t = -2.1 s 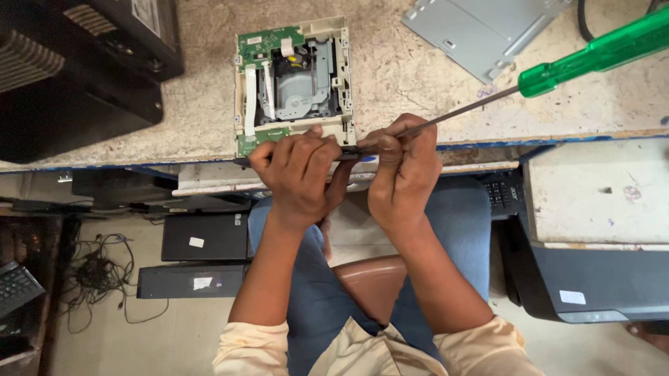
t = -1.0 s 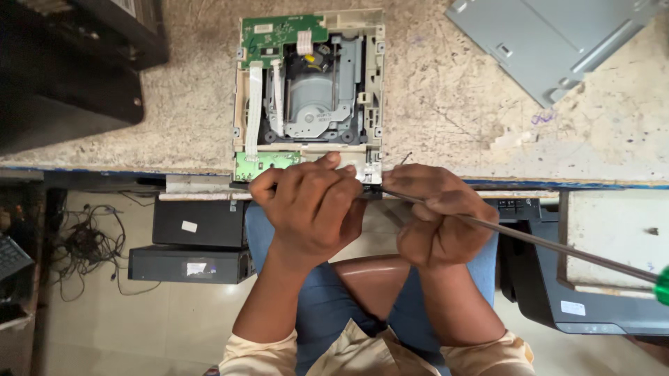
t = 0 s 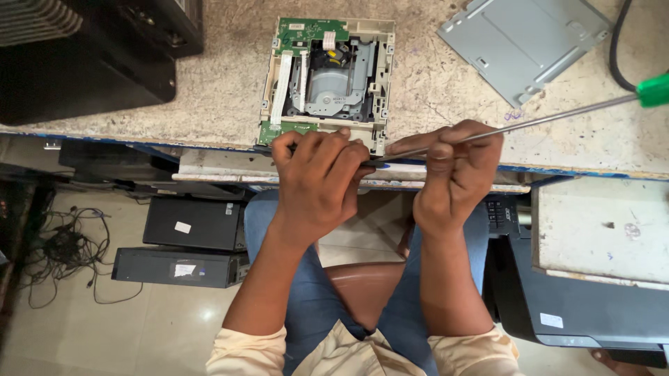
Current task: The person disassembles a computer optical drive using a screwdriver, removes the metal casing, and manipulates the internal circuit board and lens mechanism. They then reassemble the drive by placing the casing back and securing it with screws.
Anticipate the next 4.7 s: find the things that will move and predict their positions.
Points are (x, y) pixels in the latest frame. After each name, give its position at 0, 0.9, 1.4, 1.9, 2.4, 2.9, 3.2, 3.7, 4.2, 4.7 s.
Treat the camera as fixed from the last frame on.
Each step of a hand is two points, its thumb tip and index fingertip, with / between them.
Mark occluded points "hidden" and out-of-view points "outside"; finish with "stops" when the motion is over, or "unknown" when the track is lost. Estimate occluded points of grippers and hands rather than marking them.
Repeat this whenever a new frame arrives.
opened optical drive: (327, 87) (328, 83) (326, 83) (324, 86) (305, 83) (326, 83) (327, 81) (324, 86) (340, 91) (356, 97)
long green-handled screwdriver: (570, 112) (563, 141) (537, 209) (538, 198) (545, 167) (536, 158) (532, 161) (534, 141) (480, 168) (456, 218)
black plastic front bezel: (319, 157) (321, 153) (320, 155) (319, 157) (306, 153) (335, 156) (333, 158) (333, 159) (343, 173) (346, 187)
left hand: (365, 163)/(364, 153) (369, 161)/(367, 147) (358, 168)/(368, 147) (363, 168)/(366, 147) (260, 164)/(213, 125) (306, 157)/(289, 156) (298, 152)/(290, 158) (306, 155)/(287, 158) (309, 165)/(295, 182) (309, 171)/(291, 199)
right hand: (442, 144)/(448, 142) (418, 149)/(419, 159) (415, 158)/(437, 173) (415, 154)/(431, 169) (429, 144)/(449, 158) (438, 145)/(464, 160) (436, 151)/(461, 165) (439, 142)/(466, 151) (413, 164)/(444, 142) (392, 188)/(419, 199)

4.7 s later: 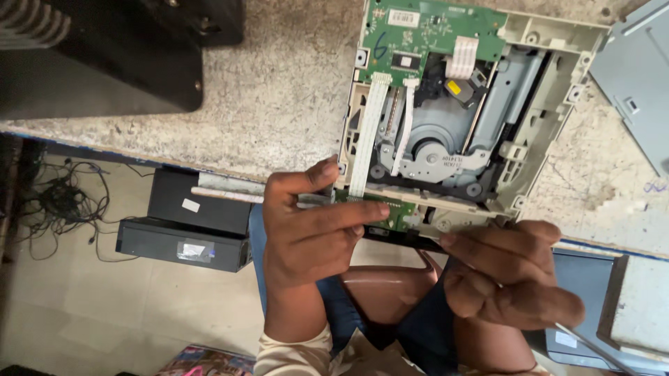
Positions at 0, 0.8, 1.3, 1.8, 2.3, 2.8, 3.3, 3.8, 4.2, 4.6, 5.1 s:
opened optical drive: (456, 127) (443, 125) (435, 124) (434, 119) (435, 124) (443, 118) (444, 112) stops
long green-handled screwdriver: (591, 348) outside outside outside outside outside outside outside outside outside outside
black plastic front bezel: (413, 241) (414, 235) (413, 234) (412, 230) (412, 235) (420, 223) (425, 215) (425, 216) (422, 226) stops
left hand: (360, 207)/(335, 243) (366, 205)/(338, 243) (357, 208)/(336, 241) (358, 215)/(338, 238) (356, 212)/(335, 241) (369, 204)/(345, 230) (379, 207)/(354, 219) (373, 211)/(349, 226) (375, 218)/(353, 236) (386, 213)/(354, 229) (368, 217)/(354, 234)
right hand: (482, 262)/(522, 289) (548, 282)/(578, 282) outside (628, 253)/(660, 260) (598, 290)/(645, 292) (600, 245)/(628, 263) (600, 207)/(637, 225) (599, 204)/(640, 210) (600, 232)/(639, 246) (577, 224)/(614, 251) (582, 210)/(618, 228)

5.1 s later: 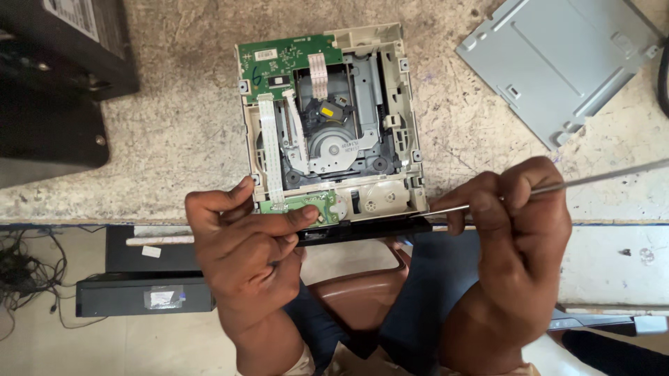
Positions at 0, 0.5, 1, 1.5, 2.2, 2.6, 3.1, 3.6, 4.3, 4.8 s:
opened optical drive: (331, 131) (330, 118) (325, 120) (328, 114) (333, 113) (335, 120) (335, 119) (332, 119) (341, 121) (341, 121)
long green-handled screwdriver: (627, 171) (645, 75) outside (563, 33) outside (657, 114) (540, 39) (565, 39) outside outside
black plastic front bezel: (349, 231) (351, 209) (344, 208) (350, 209) (354, 211) (357, 211) (359, 218) (355, 228) (360, 224) (360, 224)
left hand: (301, 235)/(285, 254) (301, 213)/(283, 236) (303, 220)/(299, 212) (309, 219)/(290, 230) (306, 226)/(286, 232) (305, 231)/(291, 235) (304, 232)/(290, 238) (315, 226)/(291, 236) (281, 224)/(257, 208) (271, 224)/(263, 218)
right hand: (479, 195)/(505, 206) (475, 154)/(497, 156) (473, 168)/(498, 180) (447, 138)/(470, 142) (486, 173)/(514, 186) (468, 169)/(495, 179) (442, 154)/(464, 161) (443, 151)/(476, 153) (518, 125)/(549, 120) (540, 115)/(562, 115)

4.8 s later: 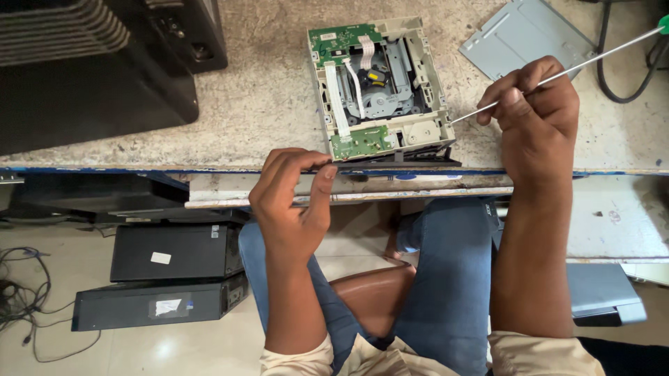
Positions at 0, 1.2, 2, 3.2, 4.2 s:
opened optical drive: (380, 90) (377, 93) (377, 97) (374, 92) (360, 83)
long green-handled screwdriver: (601, 56) (555, 127) (489, 82) (519, 133) (392, 48)
black plastic front bezel: (397, 164) (381, 169) (366, 174) (375, 172) (367, 169)
left hand: (330, 164)/(323, 160) (336, 187)/(337, 139) (355, 183)/(332, 131) (326, 168)/(335, 131) (324, 167)/(329, 126)
right hand: (511, 90)/(524, 93) (394, 157)/(407, 155) (366, 151)/(378, 146) (373, 154)/(393, 160) (354, 131)/(376, 124)

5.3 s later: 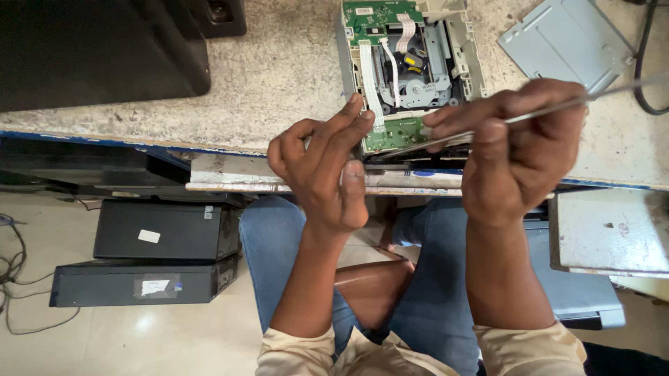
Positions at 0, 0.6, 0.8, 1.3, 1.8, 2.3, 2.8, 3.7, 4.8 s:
opened optical drive: (414, 76) (429, 74) (429, 74) (434, 67) (438, 69) (444, 77) (451, 78) (458, 35) (463, 25)
long green-handled screwdriver: (601, 95) (653, 125) (592, 111) (582, 162) (588, 176) (627, 108) (655, 98) (624, 171) outside
black plastic front bezel: (429, 158) (447, 157) (447, 157) (446, 154) (448, 153) (462, 149) (471, 151) outside outside
left hand: (356, 156)/(369, 111) (385, 171)/(378, 157) (369, 170)/(371, 170) (353, 176)/(368, 174) (364, 168)/(370, 163) (387, 157)/(387, 135) (385, 151)/(387, 137) (397, 11)/outside outside
right hand: (497, 118)/(515, 96) (583, 156)/(558, 173) (472, 179)/(539, 180) (478, 163)/(536, 192) (480, 166)/(528, 190) (497, 155)/(543, 165) (507, 150)/(558, 163) (587, 154)/(553, 143) (619, 121)/(626, 77)

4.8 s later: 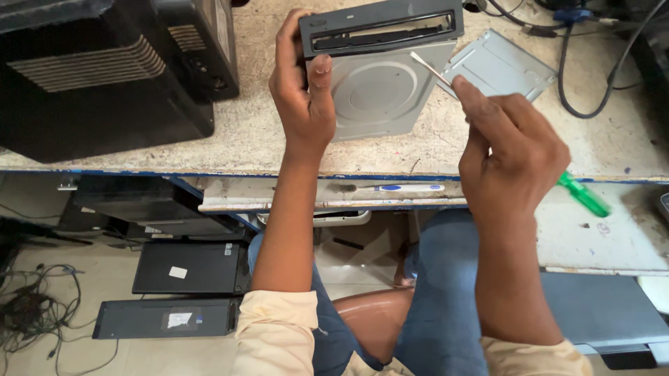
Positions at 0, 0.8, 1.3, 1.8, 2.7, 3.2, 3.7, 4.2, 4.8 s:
opened optical drive: (376, 75) (376, 80) (373, 78) (373, 77) (363, 71) (369, 71) (369, 73) (381, 83) (399, 118)
long green-handled screwdriver: (523, 142) (547, 169) (558, 169) (541, 153) (573, 121) (561, 110) (596, 112) (621, 113) (530, 141)
black plastic front bezel: (382, 26) (380, 35) (377, 37) (376, 35) (337, 38) (418, 53) (492, 67) (543, 36) (543, 36)
left hand: (322, 66)/(311, 18) (331, 64)/(309, 17) (329, 67)/(311, 20) (333, 62)/(316, 25) (355, 66)/(307, 20) (360, 67)/(319, 25) (361, 62)/(321, 31) (382, 117)/(333, 58) (387, 165)/(360, 133)
right hand: (485, 118)/(460, 88) (471, 111)/(448, 82) (477, 114)/(456, 88) (487, 109)/(463, 69) (479, 71)/(454, 47) (465, 47)/(453, 40) (541, 39)/(544, 39) (574, 78)/(584, 78) (495, 118)/(494, 101)

